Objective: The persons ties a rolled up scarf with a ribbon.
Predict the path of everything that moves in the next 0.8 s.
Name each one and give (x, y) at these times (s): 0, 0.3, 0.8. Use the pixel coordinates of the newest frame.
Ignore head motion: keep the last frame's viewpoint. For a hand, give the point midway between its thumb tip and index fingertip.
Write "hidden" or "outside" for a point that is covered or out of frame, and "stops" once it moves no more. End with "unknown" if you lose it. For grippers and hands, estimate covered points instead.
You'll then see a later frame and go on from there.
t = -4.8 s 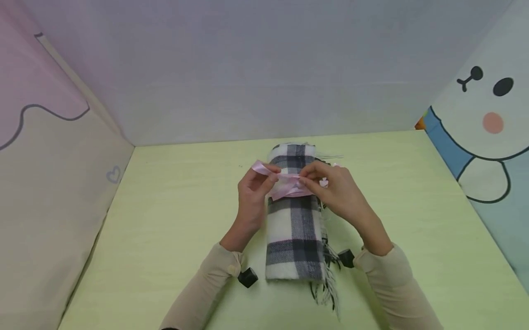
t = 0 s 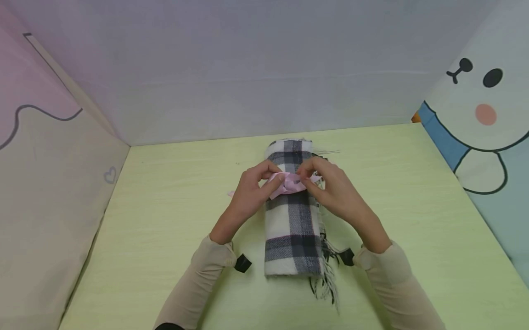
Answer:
right hand: (299, 180) (299, 192) (297, 198)

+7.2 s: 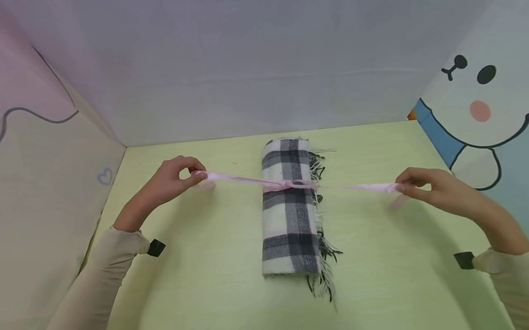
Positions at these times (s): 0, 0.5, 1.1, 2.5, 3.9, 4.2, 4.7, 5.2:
left hand: (205, 177) (190, 180) (178, 184) (150, 187) (145, 191) (144, 192) (140, 197) (137, 199)
right hand: (396, 191) (402, 184) (410, 178) (424, 175) (429, 177) stops

